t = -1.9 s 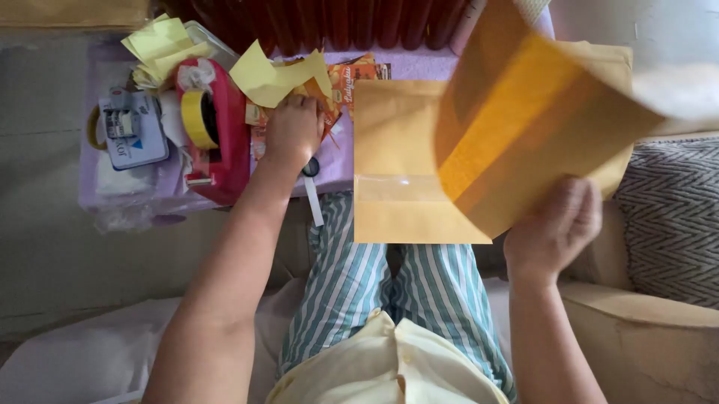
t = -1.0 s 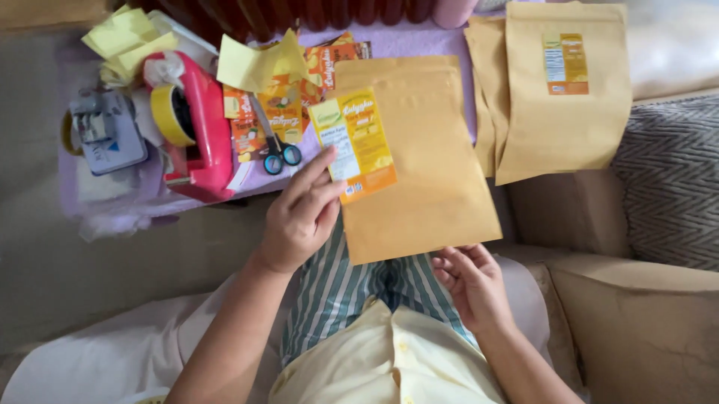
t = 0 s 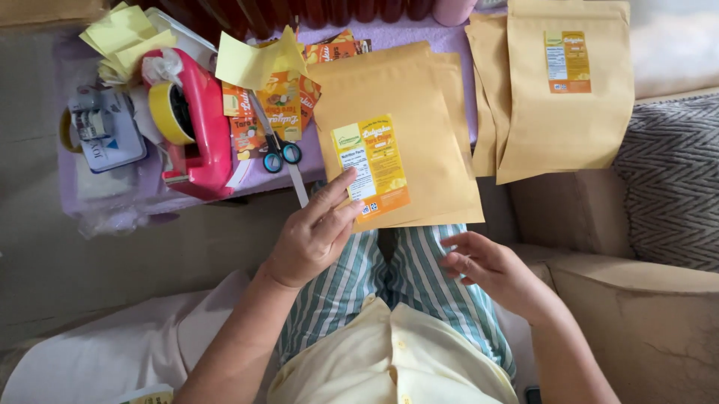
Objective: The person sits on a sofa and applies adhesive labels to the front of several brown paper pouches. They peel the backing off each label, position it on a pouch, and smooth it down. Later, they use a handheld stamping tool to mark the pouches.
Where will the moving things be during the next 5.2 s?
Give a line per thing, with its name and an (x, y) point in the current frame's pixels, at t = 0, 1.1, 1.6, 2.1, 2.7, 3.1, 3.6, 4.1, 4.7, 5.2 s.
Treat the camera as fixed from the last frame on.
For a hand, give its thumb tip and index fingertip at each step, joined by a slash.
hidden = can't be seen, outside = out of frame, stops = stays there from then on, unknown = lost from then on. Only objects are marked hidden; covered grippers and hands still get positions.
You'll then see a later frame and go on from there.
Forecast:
yellow and orange adhesive label: (372, 168) (420, 212) (419, 213) (418, 208) (422, 207) (420, 208) stops
left hand: (355, 211)/(369, 205) (390, 186)/(397, 185) (392, 189)/(401, 189) (394, 185)/(397, 187) (390, 181)/(390, 190) (389, 179)/(389, 191) (391, 177)/(391, 191) (400, 184)/(389, 189) (388, 190)/(394, 198) (389, 189)/(396, 192)
right hand: (452, 260)/(442, 245) (395, 191)/(407, 179) (396, 195)/(407, 182) (396, 190)/(419, 161) (396, 188)/(424, 164) (394, 192)/(424, 158) (400, 188)/(425, 158) (396, 191)/(421, 159) (395, 194)/(414, 148) (396, 193)/(416, 147)

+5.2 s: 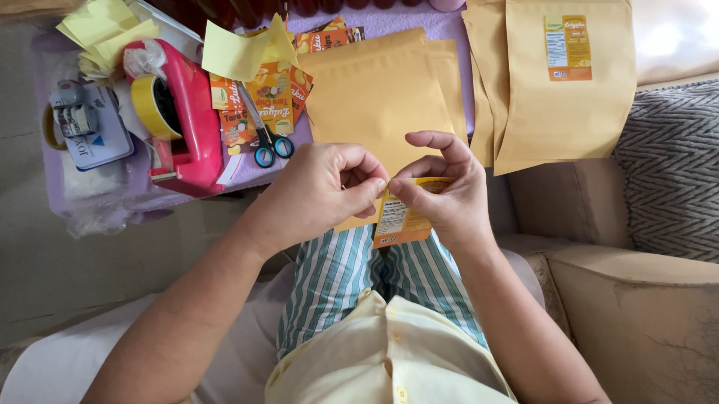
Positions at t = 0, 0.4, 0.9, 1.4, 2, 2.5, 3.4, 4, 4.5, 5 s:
left hand: (379, 187)/(386, 189) (380, 185)/(387, 186) (380, 177)/(384, 185) (378, 171)/(382, 185) (379, 169)/(381, 183) (381, 172)/(378, 182) (381, 172)/(378, 182) (379, 174)/(377, 189) (383, 190)/(389, 198) (380, 184)/(384, 192)

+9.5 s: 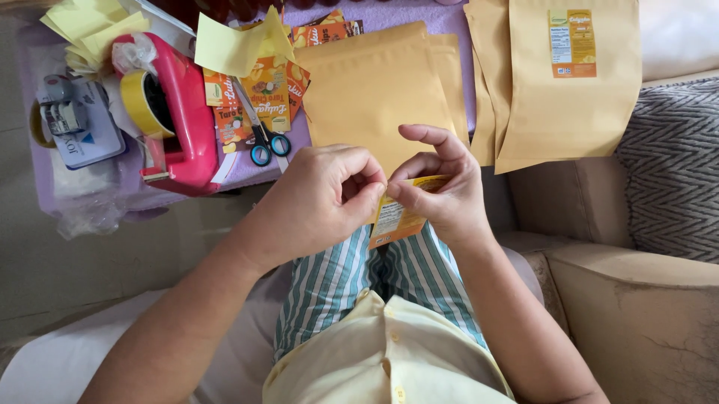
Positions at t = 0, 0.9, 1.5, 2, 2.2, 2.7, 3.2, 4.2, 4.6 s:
left hand: (377, 183)/(379, 196) (376, 182)/(374, 200) (381, 196)/(385, 205) (385, 196)/(389, 200) (383, 193)/(385, 200) (382, 191)/(380, 202) (382, 182)/(384, 197) (382, 191)/(388, 200) (381, 189)/(385, 198)
right hand: (385, 197)/(404, 134) (383, 200)/(402, 137) (387, 202)/(406, 136) (389, 203)/(407, 136) (388, 203)/(409, 137) (388, 201)/(413, 143) (386, 194)/(413, 145) (391, 201)/(408, 134) (388, 199)/(407, 134)

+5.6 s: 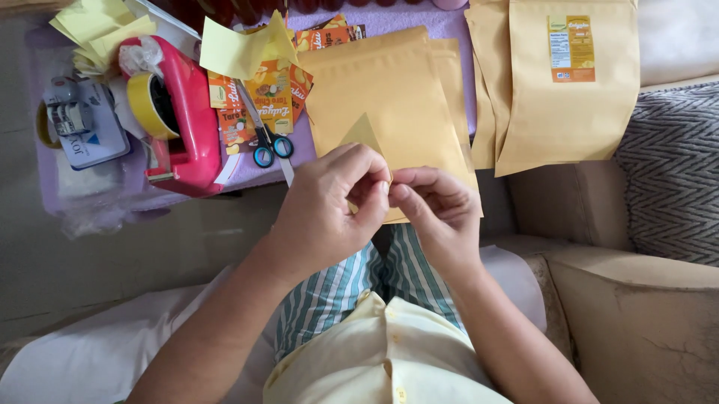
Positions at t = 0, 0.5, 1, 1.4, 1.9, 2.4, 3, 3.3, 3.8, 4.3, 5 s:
yellow and orange adhesive label: (355, 151) (341, 156) (353, 152) (349, 153) (349, 155) (341, 164) (353, 166) (353, 166) (351, 164) (349, 165) (357, 164)
left hand: (381, 178)/(386, 184) (378, 182)/(376, 194) (376, 185)/(377, 186) (372, 181)/(371, 187) (371, 183)/(370, 195) (372, 189)/(368, 206) (370, 191)/(370, 202) (374, 195)/(372, 201) (367, 196)/(367, 202) (369, 196)/(369, 202) (369, 193)/(370, 192)
right hand: (391, 191)/(392, 179) (384, 181)/(377, 176) (379, 191)/(381, 177) (380, 192)/(385, 179) (382, 192)/(383, 185) (386, 191)/(381, 189) (384, 193)/(379, 190) (384, 196)/(381, 191) (382, 194)/(376, 192) (379, 197)/(377, 194) (384, 192)/(385, 189)

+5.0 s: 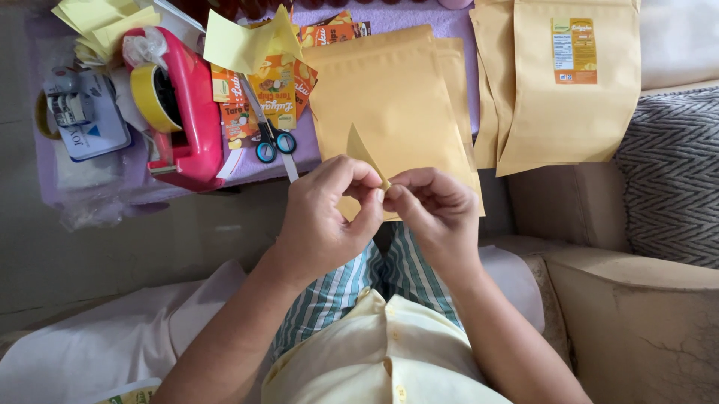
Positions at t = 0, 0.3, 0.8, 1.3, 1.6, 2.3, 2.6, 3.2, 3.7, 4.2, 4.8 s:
yellow and orange adhesive label: (363, 159) (360, 157) (356, 157) (363, 160) (375, 150) (391, 158) (372, 142) (385, 145) (373, 106) stops
left hand: (376, 188)/(376, 187) (371, 189)/(374, 190) (370, 186)/(371, 194) (362, 191)/(365, 197) (390, 186)/(369, 175) (375, 172)/(375, 149) (355, 148)/(358, 125) (375, 140)/(374, 134) (351, 102)/(340, 91) (357, 104)/(344, 95) (358, 106)/(355, 100)
right hand: (389, 188)/(390, 185) (387, 192)/(391, 188) (386, 189)/(386, 185) (383, 187)/(387, 181) (382, 182)/(387, 166) (399, 175)/(390, 165) (379, 190)/(403, 135) (371, 131)/(386, 136) (383, 102)/(393, 76) (390, 98)/(393, 91) (392, 99)/(392, 93)

